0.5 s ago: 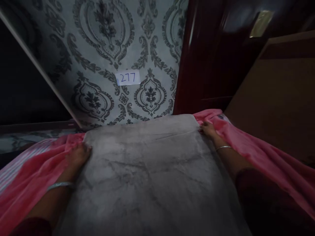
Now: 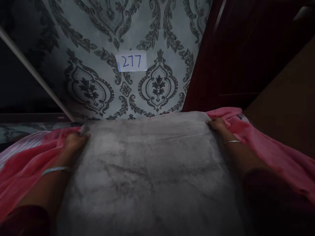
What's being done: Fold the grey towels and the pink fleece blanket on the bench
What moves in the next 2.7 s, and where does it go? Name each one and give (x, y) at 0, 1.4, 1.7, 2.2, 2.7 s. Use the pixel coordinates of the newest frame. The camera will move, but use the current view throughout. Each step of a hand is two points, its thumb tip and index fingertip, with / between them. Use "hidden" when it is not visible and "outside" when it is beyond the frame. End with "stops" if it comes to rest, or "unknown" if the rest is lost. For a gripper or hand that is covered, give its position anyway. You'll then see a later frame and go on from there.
left hand: (88, 134)/(82, 137) (119, 136)/(118, 130) (113, 134)/(108, 130) (139, 154)/(140, 141) (108, 165)/(105, 152)
right hand: (206, 121)/(208, 123) (182, 129)/(177, 123) (193, 123)/(191, 121) (175, 138)/(171, 130) (215, 153)/(214, 144)

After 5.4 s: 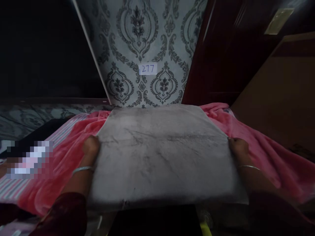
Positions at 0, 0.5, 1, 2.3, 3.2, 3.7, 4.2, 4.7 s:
grey towel: (162, 144) (160, 138) (160, 138) (160, 138) (163, 153) (162, 151) (164, 153) (161, 146)
left hand: (98, 136)/(95, 141) (137, 132)/(137, 125) (153, 137)/(153, 130) (132, 133)/(131, 127) (88, 173)/(83, 164) (78, 181)/(75, 187) (74, 184)/(71, 192) (154, 145)/(152, 134)
right hand: (227, 137)/(228, 141) (192, 131)/(191, 125) (196, 125)/(196, 120) (186, 124)/(186, 120) (251, 168)/(258, 167) unknown

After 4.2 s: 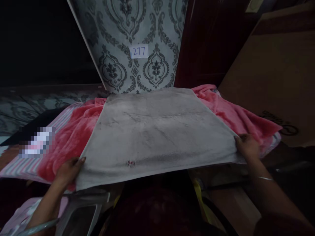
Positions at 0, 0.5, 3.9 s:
left hand: (82, 157)/(81, 163) (149, 123)/(147, 114) (94, 126)/(90, 124)
right hand: (236, 136)/(238, 136) (161, 121)/(161, 114) (212, 119)/(217, 115)

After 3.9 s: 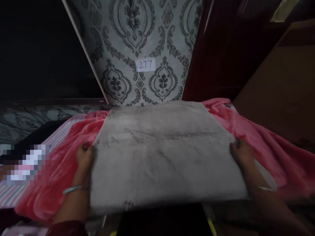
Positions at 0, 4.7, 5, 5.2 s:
left hand: (92, 146)/(90, 141) (85, 165)/(82, 168) (78, 172)/(77, 177) (76, 175)/(74, 181)
right hand: (231, 143)/(236, 137) (244, 151)/(248, 158) (254, 159)/(259, 163) (259, 162)/(264, 167)

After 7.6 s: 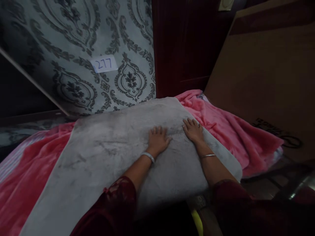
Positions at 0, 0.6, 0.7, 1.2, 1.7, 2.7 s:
left hand: (170, 139)/(165, 129) (80, 154)/(74, 148) (94, 145)/(91, 139) (96, 135)/(94, 131) (98, 132)/(94, 128) (117, 124)/(114, 122)
right hand: (183, 125)/(183, 120) (183, 127)/(184, 123) (181, 126)/(182, 123) (176, 119)/(174, 114) (179, 113)/(179, 112) (167, 111)/(168, 108)

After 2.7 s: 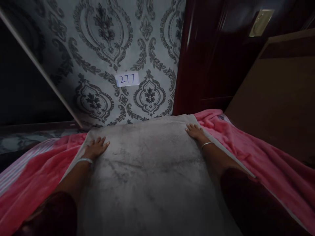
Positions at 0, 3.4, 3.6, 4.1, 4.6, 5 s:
grey towel: (147, 170) (156, 193) (157, 182) (155, 194) (151, 195) (151, 195)
left hand: (131, 138)/(127, 135) (58, 203)/(67, 189) (56, 204)/(63, 189) (55, 202)/(64, 189) (146, 179)/(145, 163) (126, 183)/(122, 167)
right hand: (185, 129)/(186, 125) (232, 161)/(226, 153) unknown

